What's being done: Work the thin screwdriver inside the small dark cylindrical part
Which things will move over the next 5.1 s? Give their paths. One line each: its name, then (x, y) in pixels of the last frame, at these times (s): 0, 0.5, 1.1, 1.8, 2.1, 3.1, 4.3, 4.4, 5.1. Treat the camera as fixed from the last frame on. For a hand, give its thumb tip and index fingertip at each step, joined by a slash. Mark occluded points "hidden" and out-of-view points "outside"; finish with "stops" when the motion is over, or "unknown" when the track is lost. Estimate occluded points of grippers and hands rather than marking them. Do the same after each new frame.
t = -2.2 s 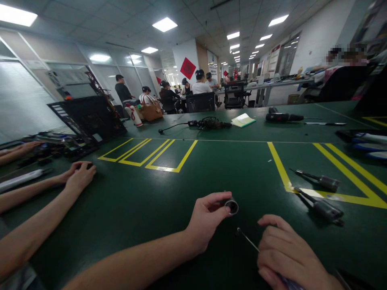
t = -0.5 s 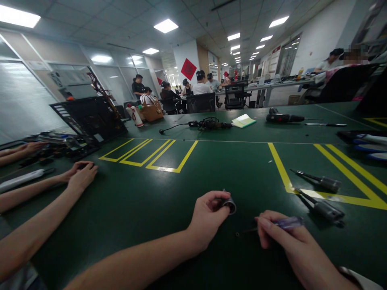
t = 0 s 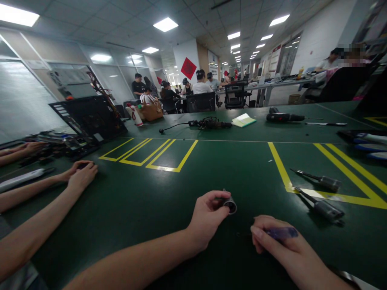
small dark cylindrical part: (229, 206) (231, 207) (232, 213) (226, 193) (223, 175) (226, 183) (229, 190) stops
thin screwdriver with purple handle: (269, 233) (267, 254) (265, 255) (278, 228) (262, 196) (261, 198) (264, 201) (263, 202) (261, 204)
left hand: (233, 210)/(232, 197) (235, 210)/(234, 195) (234, 213)/(237, 208) (233, 205)/(231, 187) (237, 183)/(227, 172) (244, 187)/(231, 186) (241, 188)/(232, 192) stops
right hand: (253, 227)/(259, 250) (259, 245)/(253, 255) (255, 244)/(248, 252) (256, 224)/(252, 233) (266, 184)/(254, 201) (260, 189)/(259, 197) (260, 190)/(256, 202) (260, 192)/(253, 203) (258, 192)/(251, 202)

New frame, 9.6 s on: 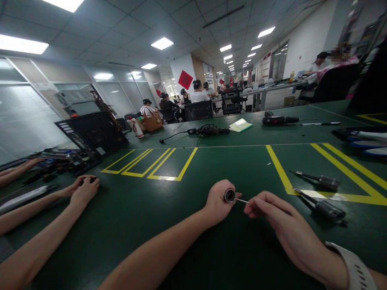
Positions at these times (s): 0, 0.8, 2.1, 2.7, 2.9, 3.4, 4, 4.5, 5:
small dark cylindrical part: (229, 195) (230, 197) (232, 196) (230, 194) (227, 191) (230, 200) (229, 198) (232, 203) (233, 204)
thin screwdriver with purple handle: (261, 208) (261, 206) (262, 211) (261, 214) (267, 211) (268, 206) (262, 216) (265, 207) (259, 216)
left hand: (240, 195)/(232, 198) (242, 196)/(233, 199) (239, 194)/(233, 198) (235, 192)/(232, 195) (233, 193)/(233, 191) (240, 208)/(241, 202) (239, 203)/(233, 202) (242, 206)/(236, 205) (239, 204)/(236, 204)
right hand: (255, 197)/(251, 209) (256, 194)/(253, 204) (254, 202)/(252, 216) (252, 211)/(252, 221) (257, 204)/(259, 218) (261, 195)/(264, 212) (253, 206)/(253, 223) (255, 194)/(254, 211) (249, 208)/(252, 222)

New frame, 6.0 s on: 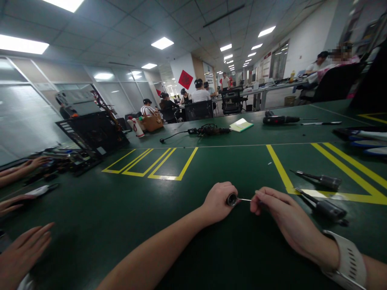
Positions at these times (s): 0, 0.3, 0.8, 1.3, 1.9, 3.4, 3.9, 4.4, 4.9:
thin screwdriver with purple handle: (263, 203) (261, 201) (263, 207) (260, 201) (270, 198) (260, 217) (261, 203) stops
right hand: (255, 192)/(254, 206) (258, 188)/(256, 201) (252, 198)/(253, 213) (257, 189)/(254, 201) (264, 187)/(265, 199) (252, 211)/(251, 225) (257, 192)/(256, 204) stops

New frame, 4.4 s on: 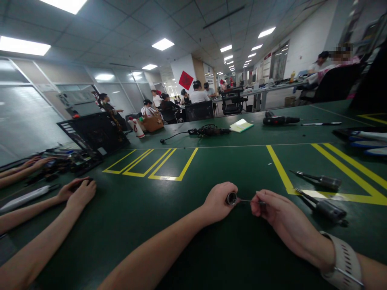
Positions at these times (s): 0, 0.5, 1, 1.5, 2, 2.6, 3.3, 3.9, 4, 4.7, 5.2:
small dark cylindrical part: (231, 199) (232, 200) (231, 198) (231, 198) (232, 201) (233, 200) (232, 198) (234, 200) (234, 200) (236, 205) (240, 205)
thin screwdriver with purple handle: (261, 203) (261, 202) (263, 200) (261, 202) (263, 202) (263, 202) (268, 199) (267, 205) (268, 205) (269, 203) (277, 192)
left hand: (238, 202)/(236, 198) (239, 204)/(237, 201) (240, 202)/(235, 198) (240, 203)/(235, 199) (242, 206)/(238, 203) (242, 206)/(237, 201) (237, 201)/(236, 198) (237, 200)/(235, 200) (237, 201)/(235, 200) (245, 210)/(248, 206) (245, 209)/(249, 205)
right hand: (256, 191)/(254, 202) (255, 191)/(254, 202) (259, 188)/(259, 199) (256, 192)/(257, 203) (257, 190)/(257, 202) (257, 188)/(258, 201) (262, 186)/(265, 202) (257, 195)/(261, 213) (258, 195)/(262, 212) (258, 194)/(262, 209) (267, 180)/(271, 193)

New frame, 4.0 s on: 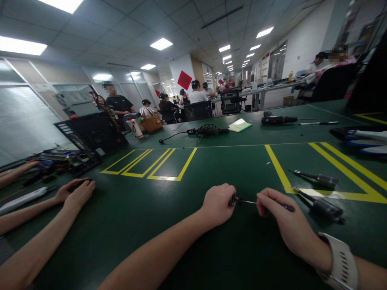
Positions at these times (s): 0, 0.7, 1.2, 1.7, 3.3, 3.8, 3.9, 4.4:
small dark cylindrical part: (233, 200) (235, 205) (239, 205) (240, 206) hidden hidden hidden (223, 227)
thin screwdriver with purple handle: (266, 205) (268, 202) (275, 191) (295, 172) (240, 262) (221, 241) (220, 235) (257, 229)
dark metal cylinder with long tapered nozzle: (323, 207) (323, 207) (323, 207) (323, 207) (326, 216) (320, 214) stops
left hand: (235, 200)/(233, 199) (244, 210)/(247, 205) (244, 208)/(248, 204) (244, 208)/(248, 205) (351, 248)/(348, 217) (291, 186)/(297, 173) (267, 181)/(275, 168) (224, 218)/(225, 205)
right hand: (256, 194)/(260, 211) (256, 194)/(261, 209) (266, 180)/(269, 192) (284, 176)/(281, 176) (238, 284)/(229, 288) (225, 251)/(210, 246) (222, 239)/(208, 233) (253, 250)/(245, 239)

